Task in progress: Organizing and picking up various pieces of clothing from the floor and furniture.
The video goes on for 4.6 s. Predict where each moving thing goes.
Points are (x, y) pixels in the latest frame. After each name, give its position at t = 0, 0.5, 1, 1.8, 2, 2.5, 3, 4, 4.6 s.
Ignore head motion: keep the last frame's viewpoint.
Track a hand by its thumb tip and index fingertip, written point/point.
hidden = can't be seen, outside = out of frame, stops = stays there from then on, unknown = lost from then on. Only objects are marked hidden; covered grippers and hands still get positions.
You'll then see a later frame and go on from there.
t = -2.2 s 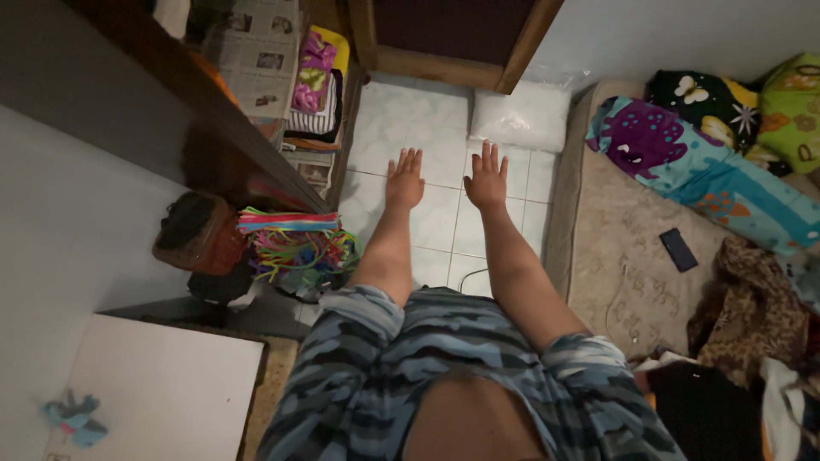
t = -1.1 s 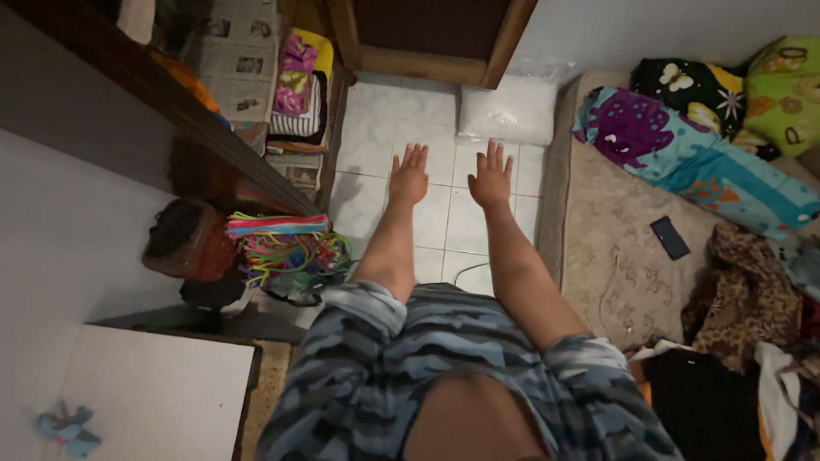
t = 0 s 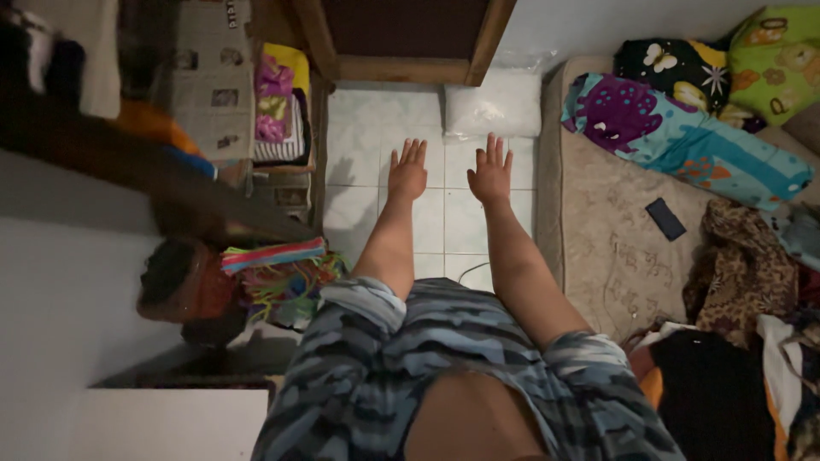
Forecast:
left hand: (424, 169)/(424, 138) (426, 147)/(426, 116) (422, 138)/(422, 106) (403, 127)/(399, 96) (400, 111)/(393, 78) (407, 85)/(395, 55) (399, 80)/(385, 52) (390, 89)/(375, 62) (387, 91)/(369, 64)
right hand: (469, 170)/(481, 149) (469, 152)/(482, 131) (464, 142)/(477, 120) (447, 124)/(456, 103) (444, 102)/(452, 76) (448, 71)/(451, 40) (440, 61)/(440, 33) (428, 65)/(428, 40) (423, 66)/(422, 41)

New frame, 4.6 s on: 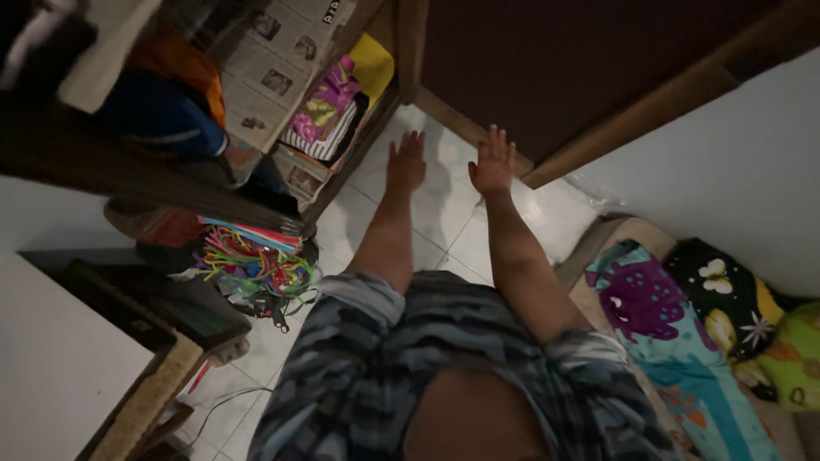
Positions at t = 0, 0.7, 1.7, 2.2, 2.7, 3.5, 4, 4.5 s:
left hand: (424, 161)/(422, 130) (415, 136)/(414, 105) (399, 101)/(408, 71) (365, 91)/(362, 68) (329, 89)/(301, 61) (298, 121)/(272, 107) (300, 147)/(264, 132) (291, 158)/(261, 153)
right hand: (469, 162)/(483, 139) (458, 137)/(474, 122) (450, 104)/(466, 98) (411, 76)/(416, 46) (362, 64)/(356, 30) (325, 78)/(307, 56) (315, 95)/(298, 79) (305, 110)/(288, 93)

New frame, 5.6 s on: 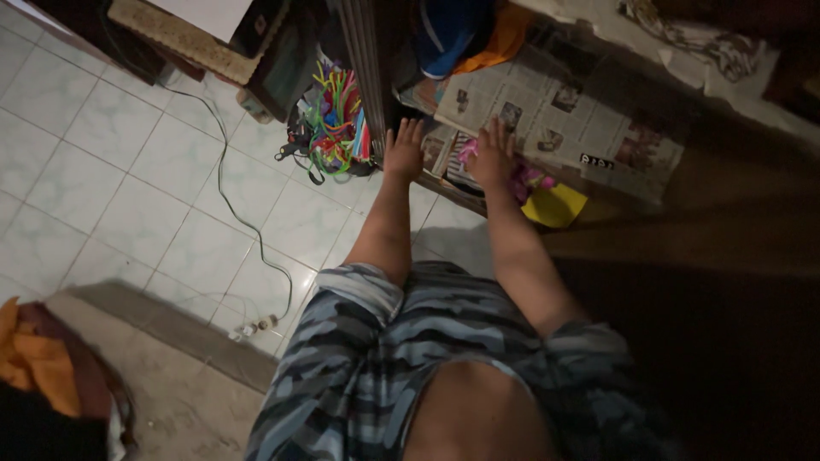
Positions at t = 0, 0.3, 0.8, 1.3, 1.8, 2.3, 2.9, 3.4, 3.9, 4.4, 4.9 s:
blue sock with white stripe: (451, 36) (451, 36) (451, 36) (451, 36) (451, 36) (451, 36) (451, 36) (451, 36) (471, 106) (462, 95) (481, 109)
left hand: (422, 151)/(420, 118) (424, 154)/(421, 122) (419, 153)/(418, 123) (424, 141)/(426, 109) (437, 139)/(431, 111) (434, 142)/(435, 107) (445, 160)/(444, 121) (451, 146)/(439, 117) (459, 137)/(452, 123) (441, 141)/(445, 120) (459, 158)/(454, 144)
right hand: (469, 153)/(481, 127) (466, 154)/(474, 126) (453, 151)/(460, 122) (442, 148)/(447, 116) (434, 143)/(445, 109) (442, 136)/(457, 106) (466, 136)/(469, 123) (469, 147)/(470, 144) (462, 169)/(463, 166) (475, 127)/(499, 118) (498, 109)/(504, 99)

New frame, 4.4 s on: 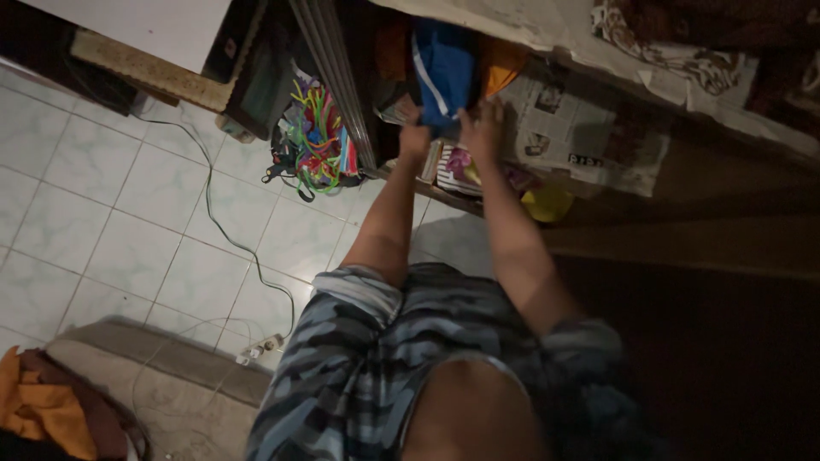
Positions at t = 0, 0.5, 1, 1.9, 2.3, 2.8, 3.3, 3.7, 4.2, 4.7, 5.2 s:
blue sock with white stripe: (443, 74) (463, 86) (513, 102) (454, 186) (407, 194) (305, 218) (229, 226) (189, 235) (146, 252) (102, 279) (44, 292)
left hand: (427, 126)/(429, 105) (446, 142)/(440, 129) (455, 118)/(443, 119) (430, 141)/(428, 110) (397, 141)/(390, 118) (339, 151)/(335, 129) (278, 163)/(278, 151) (253, 175)/(246, 156) (225, 197)/(217, 181) (193, 222)/(181, 208) (143, 255)/(132, 244)
right hand: (459, 109)/(483, 98) (480, 88)/(485, 77) (534, 93)/(534, 80) (461, 128)/(457, 121) (418, 132)/(415, 124) (351, 136)/(352, 134) (302, 154)/(307, 136) (283, 158)/(277, 145) (247, 168)/(239, 156) (206, 192)/(195, 179) (145, 217)/(130, 207)

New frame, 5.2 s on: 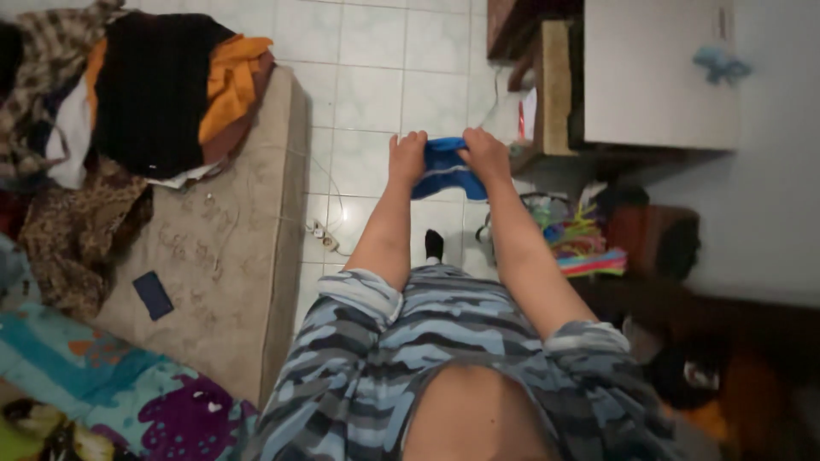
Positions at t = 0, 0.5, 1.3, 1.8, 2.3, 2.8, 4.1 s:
blue sock with white stripe: (446, 168) (432, 138) (418, 129) (415, 120) (395, 96) (354, 59) (310, 53)
left hand: (416, 149)/(424, 139) (402, 130)/(406, 115) (387, 127)/(389, 112) (382, 114)/(384, 101) (372, 89)/(373, 71) (333, 49)/(333, 34) (286, 44)/(286, 32)
right hand: (458, 150)/(466, 138) (440, 117)/(448, 104) (424, 108)/(430, 96) (420, 101)/(427, 90) (417, 80)/(421, 67) (376, 36)/(384, 8) (329, 22)/outside

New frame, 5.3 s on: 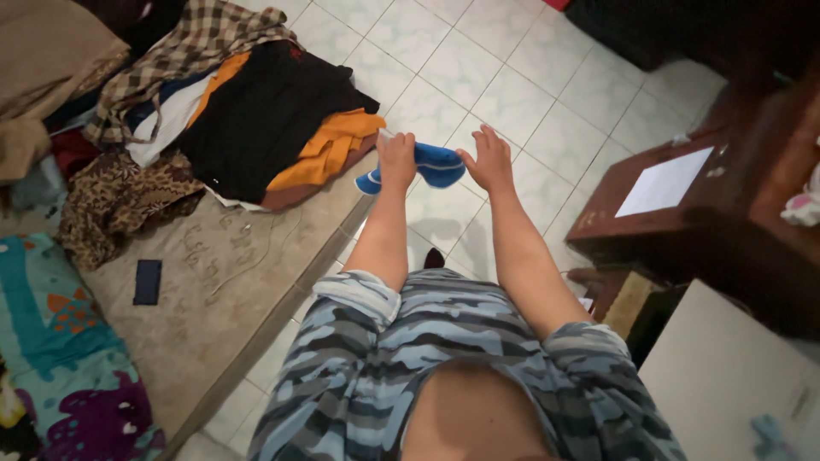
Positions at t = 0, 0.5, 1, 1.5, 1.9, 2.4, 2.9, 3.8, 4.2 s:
blue sock with white stripe: (423, 165) (430, 147) (434, 144) (436, 136) (435, 113) (424, 73) (416, 62) (394, 57) (386, 35)
left hand: (408, 151)/(412, 139) (418, 138)/(419, 122) (417, 132)/(422, 120) (423, 126)/(426, 108) (420, 97)/(424, 86) (415, 66)/(417, 46) (404, 50)/(408, 34) (383, 49)/(384, 30) (374, 26)/(374, 6)
right hand: (457, 151)/(474, 132) (464, 131)/(480, 110) (468, 126)/(484, 105) (474, 116)/(491, 96) (471, 94)/(488, 76) (463, 57)/(480, 41) (457, 43)/(473, 27) (432, 30)/(448, 13) (423, 3)/outside

